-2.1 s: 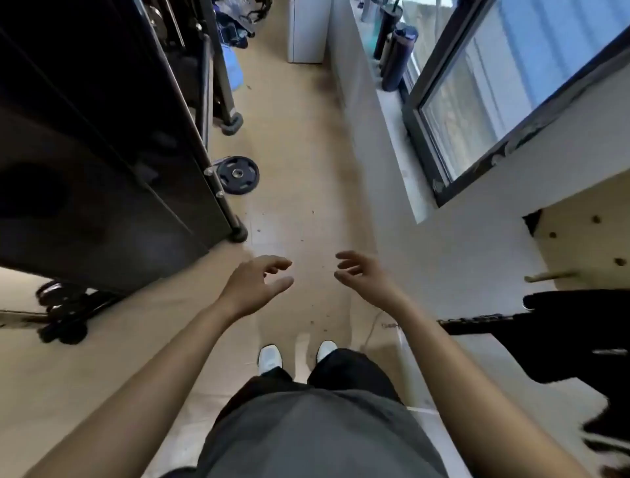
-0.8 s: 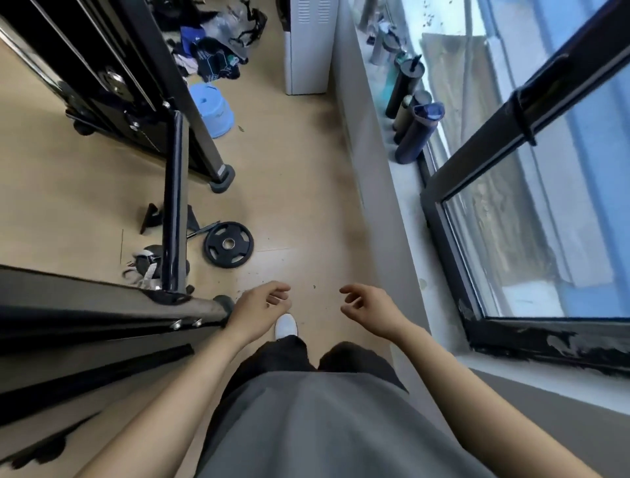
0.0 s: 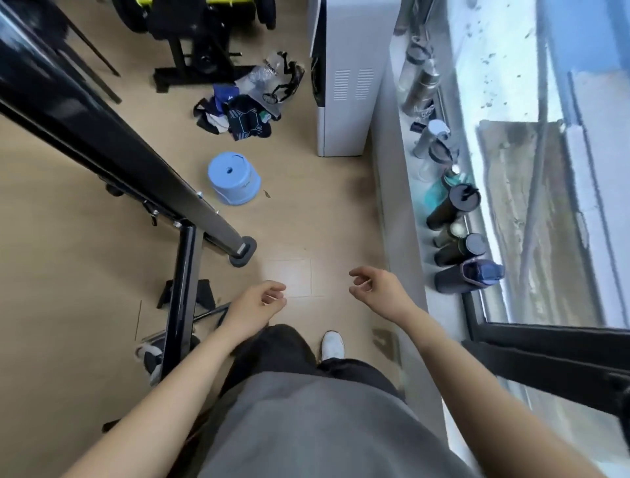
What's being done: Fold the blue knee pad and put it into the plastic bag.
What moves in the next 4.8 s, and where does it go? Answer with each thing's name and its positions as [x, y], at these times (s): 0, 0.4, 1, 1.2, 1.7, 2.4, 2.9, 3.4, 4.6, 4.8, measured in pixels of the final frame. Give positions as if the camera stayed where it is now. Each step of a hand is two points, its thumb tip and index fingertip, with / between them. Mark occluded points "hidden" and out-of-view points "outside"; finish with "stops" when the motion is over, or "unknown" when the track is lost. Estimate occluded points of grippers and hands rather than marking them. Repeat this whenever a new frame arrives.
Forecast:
blue knee pad with black strap: [225, 94] [225, 94] [225, 94] [225, 94] [225, 94] [225, 94] [225, 94] [228, 93] [236, 65] [231, 65]
left hand: [284, 301]/[286, 290] [268, 194]/[268, 185] [241, 74]/[241, 68] [234, 50]/[234, 47] outside outside [198, 55]/[200, 58] [221, 89]/[221, 88] [224, 55]/[220, 54] [223, 50]/[220, 49]
right hand: [352, 291]/[351, 279] [324, 177]/[324, 171] [287, 50]/[287, 48] [280, 26]/[280, 25] outside outside [215, 49]/[219, 50] [230, 90]/[235, 86] [231, 53]/[230, 46] [234, 59]/[234, 56]

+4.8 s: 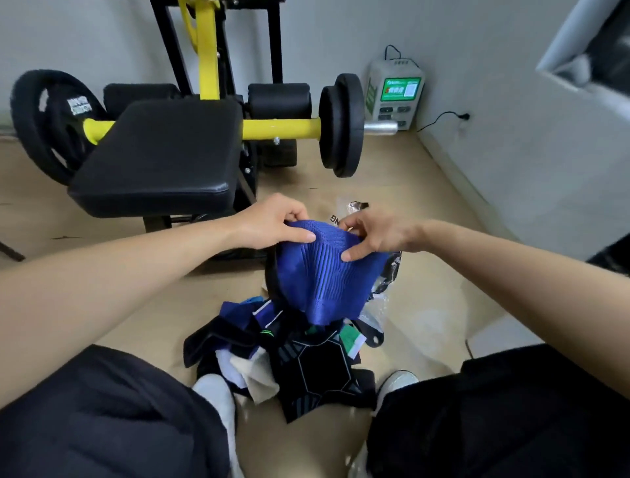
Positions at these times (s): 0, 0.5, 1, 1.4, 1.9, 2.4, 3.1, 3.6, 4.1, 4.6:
blue knee pad with black strap: [325, 271] [323, 241] [341, 234] [337, 224] [324, 235] [333, 235] [335, 230] [345, 225] [326, 231] [339, 213]
left hand: [313, 238]/[305, 236] [278, 249]/[268, 245] [292, 221]/[286, 224] [313, 214]/[310, 210] [327, 203]/[326, 208] [329, 224]/[324, 179] [326, 195]/[326, 193] [315, 203]/[311, 195] [316, 196]/[301, 189] [324, 233]/[325, 211]
right hand: [344, 260]/[342, 249] [369, 212]/[373, 214] [396, 196]/[394, 203] [361, 203]/[359, 206] [325, 229]/[328, 213] [351, 214]/[353, 209] [352, 213]/[345, 166] [366, 205]/[366, 182] [349, 227]/[328, 188] [365, 216]/[357, 184]

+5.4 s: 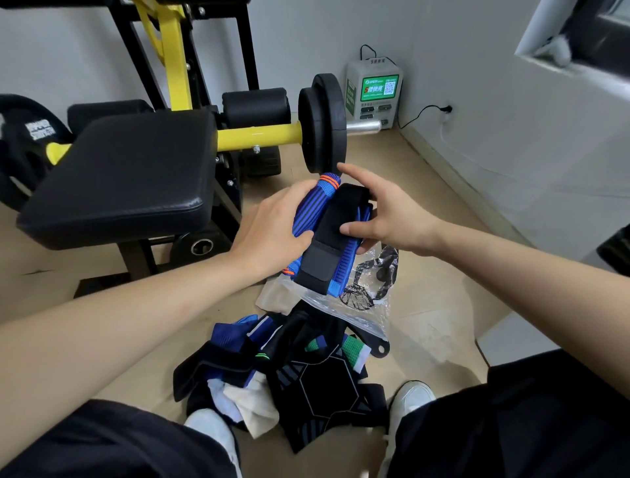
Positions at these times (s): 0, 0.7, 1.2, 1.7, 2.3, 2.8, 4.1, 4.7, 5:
blue knee pad with black strap: [327, 235] [350, 220] [347, 223] [333, 222] [344, 237] [369, 289] [387, 290] [378, 291] [368, 275]
clear plastic bag with black print: [356, 291] [356, 291] [356, 291] [356, 291] [356, 291] [338, 254] [375, 248] [387, 253] [381, 258]
left hand: [310, 228]/[316, 176] [304, 239]/[323, 203] [303, 214]/[322, 207] [326, 223]/[337, 190] [348, 239]/[344, 210] [326, 308]/[328, 296] [351, 234]/[367, 233] [360, 263]/[367, 219] [352, 268]/[365, 219]
right hand: [344, 228]/[336, 169] [373, 189]/[374, 183] [367, 197]/[365, 189] [356, 195]/[350, 178] [345, 235]/[351, 198] [363, 282]/[364, 259] [384, 279]/[379, 257] [381, 277]/[372, 263] [371, 263]/[376, 251]

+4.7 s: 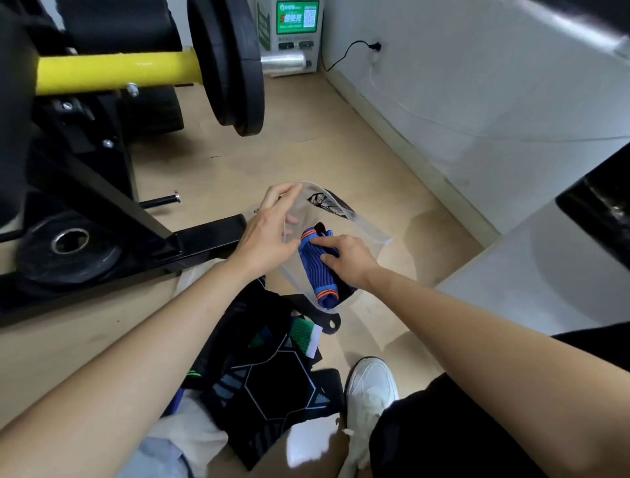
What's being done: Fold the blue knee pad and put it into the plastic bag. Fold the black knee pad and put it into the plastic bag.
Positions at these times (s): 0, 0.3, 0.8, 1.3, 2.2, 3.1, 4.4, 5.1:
blue knee pad with black strap: [322, 268] [307, 249] [298, 226] [287, 233] [301, 230] stops
black knee pad with green stripes: [231, 330] [231, 330] [231, 330] [231, 330] [187, 315] [202, 284] [247, 229] [284, 252]
clear plastic bag with black print: [335, 232] [328, 241] [323, 244] [313, 268] [312, 248] [404, 279] stops
left hand: [297, 241]/[302, 183] [288, 249]/[299, 183] [279, 253]/[291, 193] [245, 296]/[248, 288] [164, 314]/[166, 312] [191, 259]/[198, 254] [195, 218]/[187, 224] [257, 182]/[264, 189]
right hand: [325, 253]/[312, 237] [311, 236]/[314, 220] [291, 266]/[294, 249] [295, 335]/[300, 332] [280, 300]/[281, 268] [213, 307]/[205, 253] [303, 153]/[301, 156] [305, 214]/[309, 199]

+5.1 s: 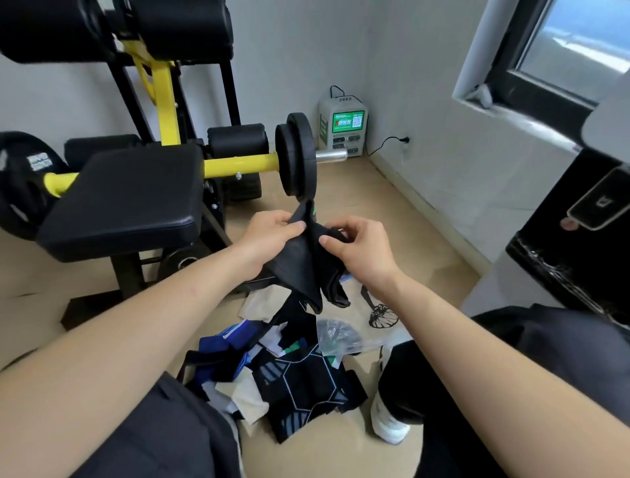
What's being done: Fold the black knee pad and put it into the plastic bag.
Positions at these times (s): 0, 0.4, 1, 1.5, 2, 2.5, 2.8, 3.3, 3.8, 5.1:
black knee pad with green stripes: [313, 258] [327, 270] [320, 335] [313, 362] [290, 346] [306, 349] [308, 364] [313, 360] [327, 328] [407, 309]
clear plastic bag with black print: [362, 315] [362, 315] [362, 315] [362, 315] [362, 315] [362, 315] [362, 315] [362, 315] [362, 315] [361, 280]
left hand: [303, 224]/[306, 227] [313, 255]/[318, 250] [297, 301]/[299, 285] [285, 318]/[285, 312] [256, 295]/[263, 294] [280, 310]/[275, 300] [303, 338]/[292, 329] [280, 337]/[283, 307] [326, 347]/[315, 274] [384, 339]/[379, 325]
right hand: [322, 238]/[325, 232] [326, 250]/[335, 242] [328, 314]/[326, 300] [345, 332]/[351, 311] [318, 339]/[319, 286] [325, 342]/[329, 294] [307, 351]/[309, 296] [315, 338]/[314, 302] [337, 325]/[343, 271] [412, 309]/[409, 287]

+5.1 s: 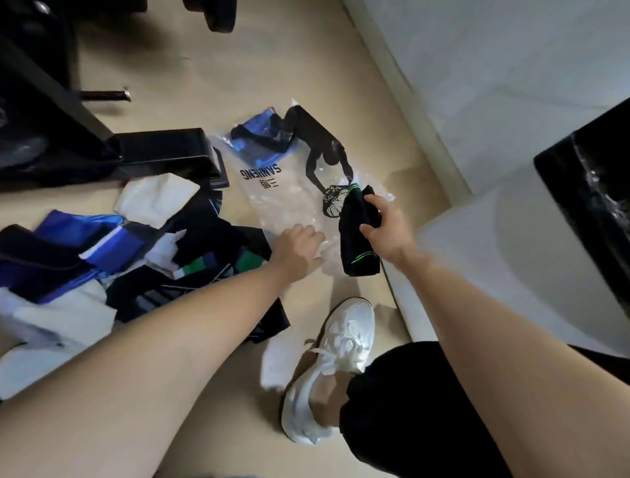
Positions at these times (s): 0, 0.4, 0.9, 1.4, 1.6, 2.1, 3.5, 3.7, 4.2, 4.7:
blue knee pad with black strap: [262, 137] [263, 135] [247, 139] [243, 156] [238, 165] [238, 174] [237, 178] [249, 186] [245, 185] [257, 182]
black knee pad with green stripes: [358, 232] [363, 240] [369, 210] [314, 244] [311, 247] [319, 244] [323, 245] [336, 250] [308, 241] [338, 251]
clear plastic bag with black print: [300, 177] [302, 178] [278, 157] [261, 180] [259, 181] [247, 182] [249, 196] [256, 199] [252, 214] [282, 193]
left hand: [320, 259]/[316, 241] [307, 245]/[304, 246] [270, 194]/[282, 194] [237, 175]/[252, 166] [225, 169]/[242, 159] [222, 234]/[243, 206] [230, 214]/[249, 193] [227, 191]/[255, 166] [239, 177]/[271, 133] [210, 176]/[244, 125]
right hand: [364, 230]/[365, 198] [370, 239]/[374, 210] [377, 207]/[367, 167] [325, 238]/[283, 193] [313, 238]/[289, 185] [323, 236]/[296, 179] [326, 236]/[305, 171] [342, 242]/[314, 177] [316, 228]/[301, 190] [326, 236]/[330, 234]

